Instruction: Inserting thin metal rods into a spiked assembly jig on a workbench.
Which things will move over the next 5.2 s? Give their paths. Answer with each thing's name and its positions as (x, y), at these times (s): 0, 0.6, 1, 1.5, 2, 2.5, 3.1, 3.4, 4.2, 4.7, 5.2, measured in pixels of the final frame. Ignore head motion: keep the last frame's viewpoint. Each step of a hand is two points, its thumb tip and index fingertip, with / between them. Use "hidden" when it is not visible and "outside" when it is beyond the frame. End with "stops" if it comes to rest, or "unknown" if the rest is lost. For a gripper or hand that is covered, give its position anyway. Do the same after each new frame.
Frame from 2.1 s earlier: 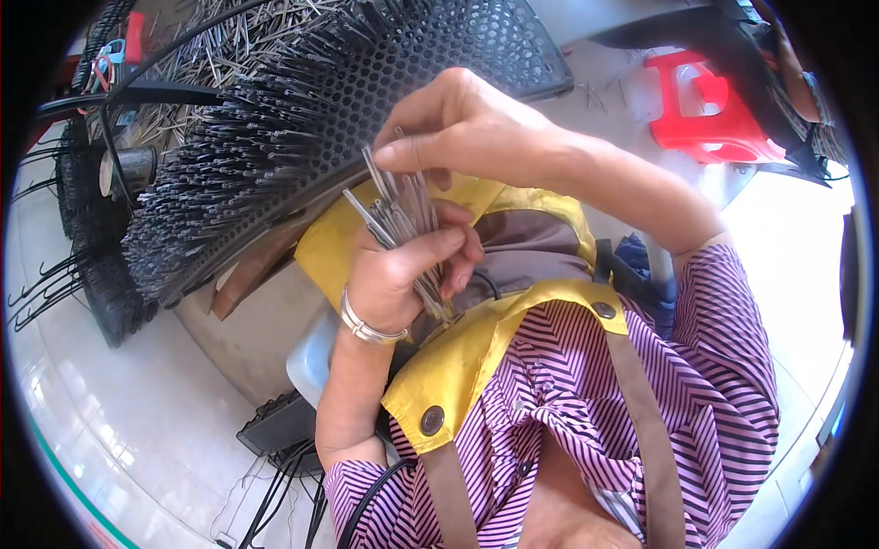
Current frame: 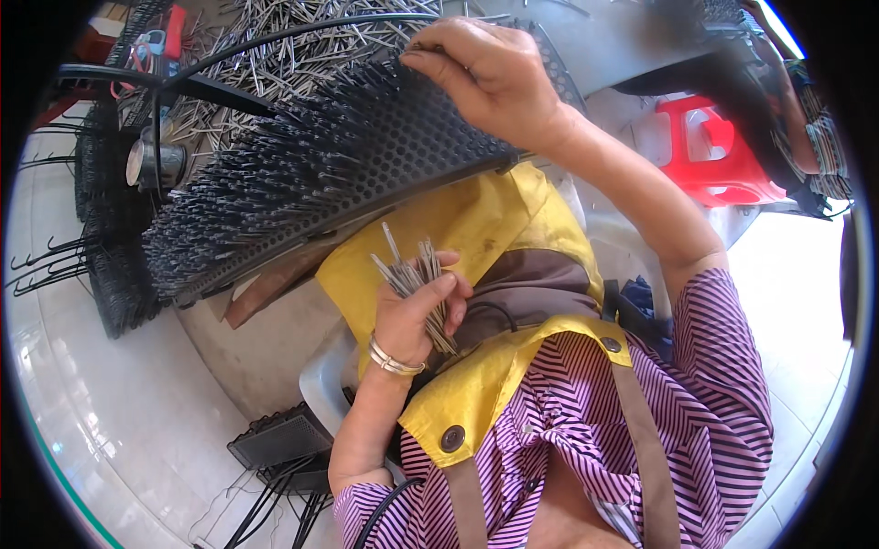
bundle of thin metal rods: (419, 291) (417, 291) (418, 292) (417, 293) (416, 290) (426, 291) (445, 320) (409, 289) (421, 276) (407, 287) (412, 286)
small bunch of thin metal rods: hidden hidden hidden hidden hidden hidden hidden hidden (463, 248) (443, 97) (408, 69)
left hand: (448, 278)/(451, 257) (444, 278)/(450, 257) (445, 279)/(451, 260) (443, 278)/(449, 259) (443, 278)/(447, 260) (453, 281)/(459, 260) (476, 324)/(485, 315) (435, 283)/(450, 281) (453, 261)/(461, 252) (428, 265)/(442, 262) (432, 269)/(447, 265)
right hand: (410, 67)/(423, 53) (397, 73)/(398, 59) (402, 77)/(397, 65) (392, 75)/(395, 62) (372, 70)/(374, 56) (379, 82)/(390, 70) (354, 84)/(352, 74) (381, 149)/(402, 123) (458, 234)/(457, 225) (468, 53)/(467, 51) (420, 48)/(426, 39)

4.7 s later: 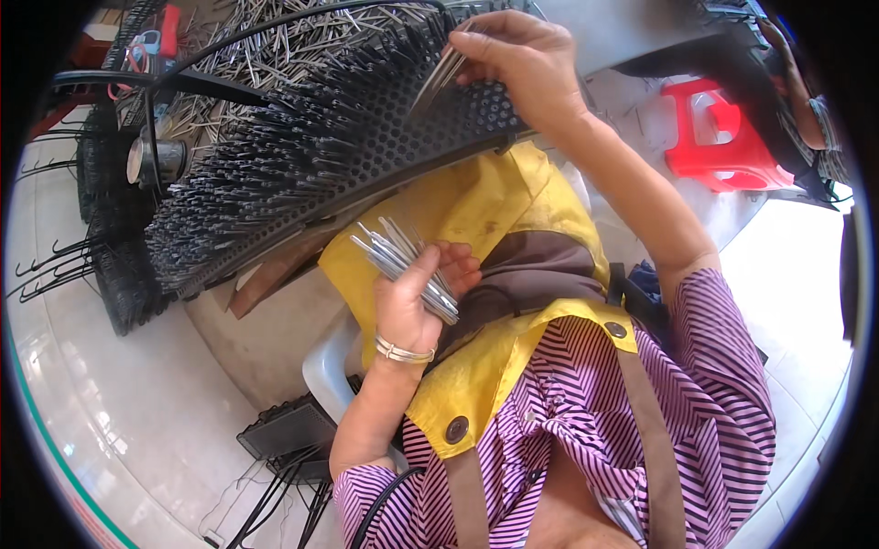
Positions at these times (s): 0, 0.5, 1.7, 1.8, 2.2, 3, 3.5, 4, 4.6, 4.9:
bundle of thin metal rods: (408, 270) (413, 270) (415, 270) (415, 270) (415, 267) (416, 270) (413, 270) (418, 264) (424, 253) (422, 255)
small bunch of thin metal rods: (438, 78) (401, 51) hidden hidden hidden hidden hidden hidden hidden hidden
left hand: (428, 248)/(443, 245) (433, 252)/(449, 248) (437, 255)/(453, 252) (437, 255)/(453, 253) (438, 252)/(454, 251) (440, 256)/(454, 252) (437, 256)/(453, 254) (440, 252)/(458, 247) stops
right hand: (462, 33)/(461, 31) (413, 30)/(418, 21) (341, 70)/(351, 58) (339, 71)/(350, 60) (341, 82)/(351, 72) (321, 69)/(328, 61) (319, 72)/(322, 62) (340, 55)/(357, 44) (337, 62)/(357, 50) (377, 87)/(363, 78)

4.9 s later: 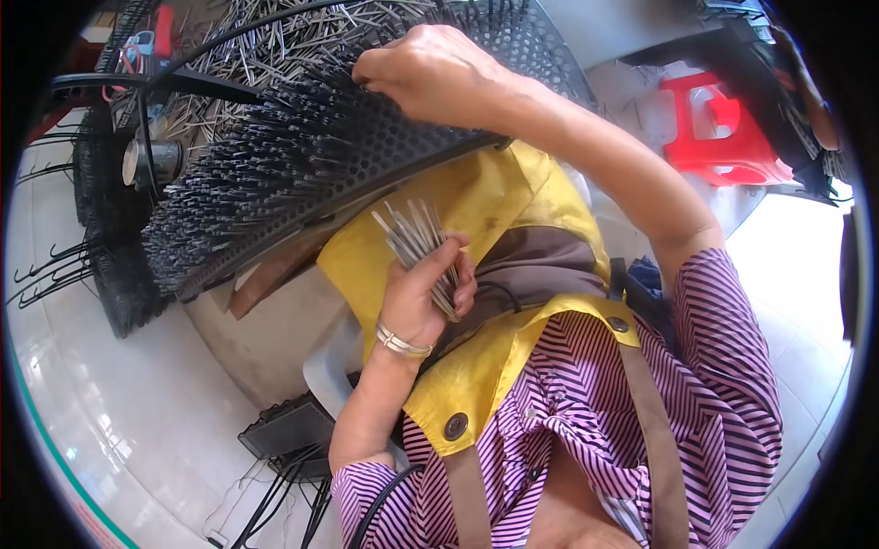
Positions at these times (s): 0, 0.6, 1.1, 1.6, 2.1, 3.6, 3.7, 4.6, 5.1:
bundle of thin metal rods: (423, 253) (423, 254) (423, 256) (422, 259) (422, 260) (420, 235) (417, 234) (428, 239) (426, 237)
right hand: (377, 83)/(363, 74) (390, 72)/(374, 68) (378, 85)/(385, 78) (379, 85)/(400, 83) (396, 45)/(426, 46) (441, 156)/(440, 149) (445, 141)/(443, 137) (395, 88)/(386, 74) (433, 188)/(434, 180)

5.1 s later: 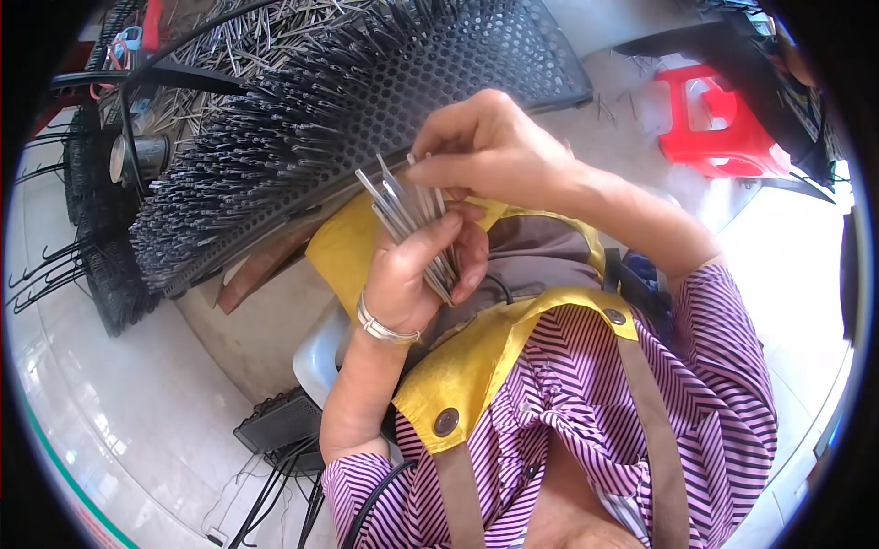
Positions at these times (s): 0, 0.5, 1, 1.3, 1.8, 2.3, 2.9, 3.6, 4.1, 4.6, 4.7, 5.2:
bundle of thin metal rods: (413, 226) (406, 229) (405, 234) (416, 241) (420, 242) (420, 234) (410, 239) (400, 244) (429, 253) stops
small bunch of thin metal rods: hidden (453, 183) (463, 43) (424, 30) (402, 39) hidden hidden hidden hidden hidden hidden hidden
small bunch of thin metal rods: hidden hidden hidden hidden hidden hidden hidden (440, 95) (406, 41) hidden hidden hidden
left hand: (446, 217)/(475, 210) (439, 211)/(452, 201) (424, 211)/(445, 211) (436, 219)/(461, 218) (440, 219)/(464, 220) (438, 216)/(463, 215) (427, 219)/(458, 210) (430, 222)/(457, 205) (457, 239)/(481, 226) (458, 237)/(482, 224) (459, 236)/(481, 221) (456, 245)/(488, 221)
right hand: (420, 175)/(422, 167) (449, 150)/(443, 142) (496, 10)/outside (452, 6)/outside (424, 12)/outside (386, 45)/(388, 38) (396, 86)/(400, 64) (472, 22)/(458, 35) (436, 2)/outside (383, 38)/(383, 38) (387, 46)/(390, 44) (387, 56)/(391, 49)

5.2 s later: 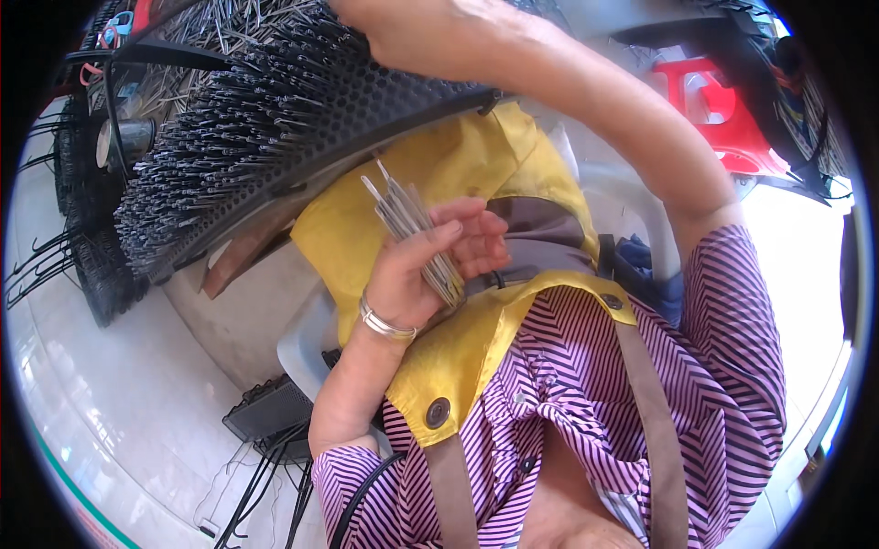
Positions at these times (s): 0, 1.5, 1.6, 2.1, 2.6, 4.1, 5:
bundle of thin metal rods: (415, 233) (428, 244) (428, 242) (432, 241) (420, 241) (405, 256) (407, 255)
small bunch of thin metal rods: hidden hidden hidden hidden hidden (386, 28) (364, 39)
left hand: (446, 227)/(479, 202) (460, 247)/(495, 220) (460, 246)/(494, 219) (461, 247)/(496, 224) (449, 238)/(487, 219) (424, 230)/(441, 225) (428, 230)/(448, 228)
right hand: (377, 30)/(382, 23) (393, 4)/(399, 1) (389, 6)/(393, 1) (361, 41)/(353, 34) (417, 205)/(418, 187) outside (386, 2)/outside

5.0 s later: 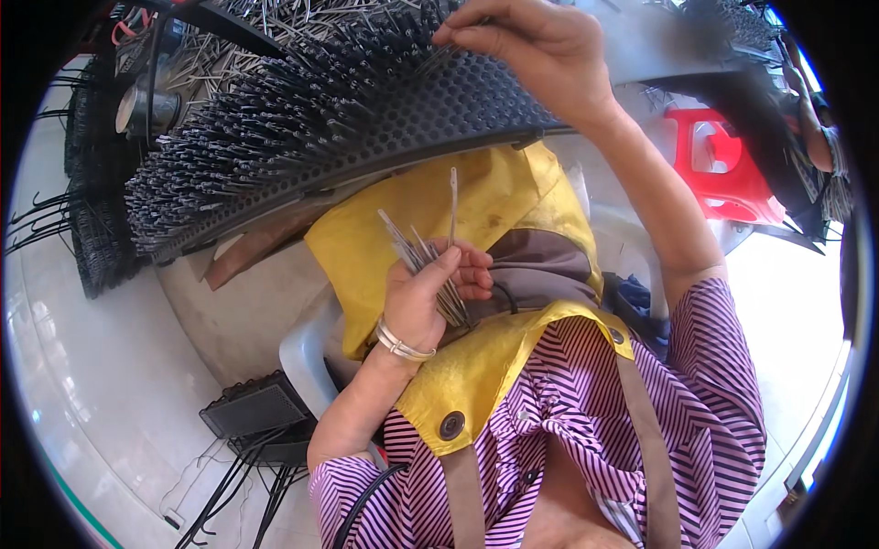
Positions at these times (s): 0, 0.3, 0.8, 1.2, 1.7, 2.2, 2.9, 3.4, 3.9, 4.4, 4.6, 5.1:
bundle of thin metal rods: (427, 272) (430, 271) (425, 263) (419, 249) (422, 249) (424, 252) (441, 282) (437, 284) (430, 269) (436, 264) (439, 263) (428, 251)
thin metal rod: (453, 209) (458, 208) (451, 202) (443, 176) (447, 177) (450, 184) hidden hidden hidden hidden hidden hidden
left hand: (452, 250)/(469, 250) (453, 250)/(470, 248) (450, 245)/(466, 242) (442, 228)/(460, 222) (448, 227)/(463, 220) (447, 226)/(470, 220) (464, 287)/(477, 276) (462, 287)/(476, 276) (448, 266)/(470, 253) (470, 251)/(486, 242) (472, 247)/(485, 245) (457, 234)/(473, 242)
right hand: (460, 29)/(452, 23) (435, 53)/(433, 47) (411, 54)/(415, 51) unknown

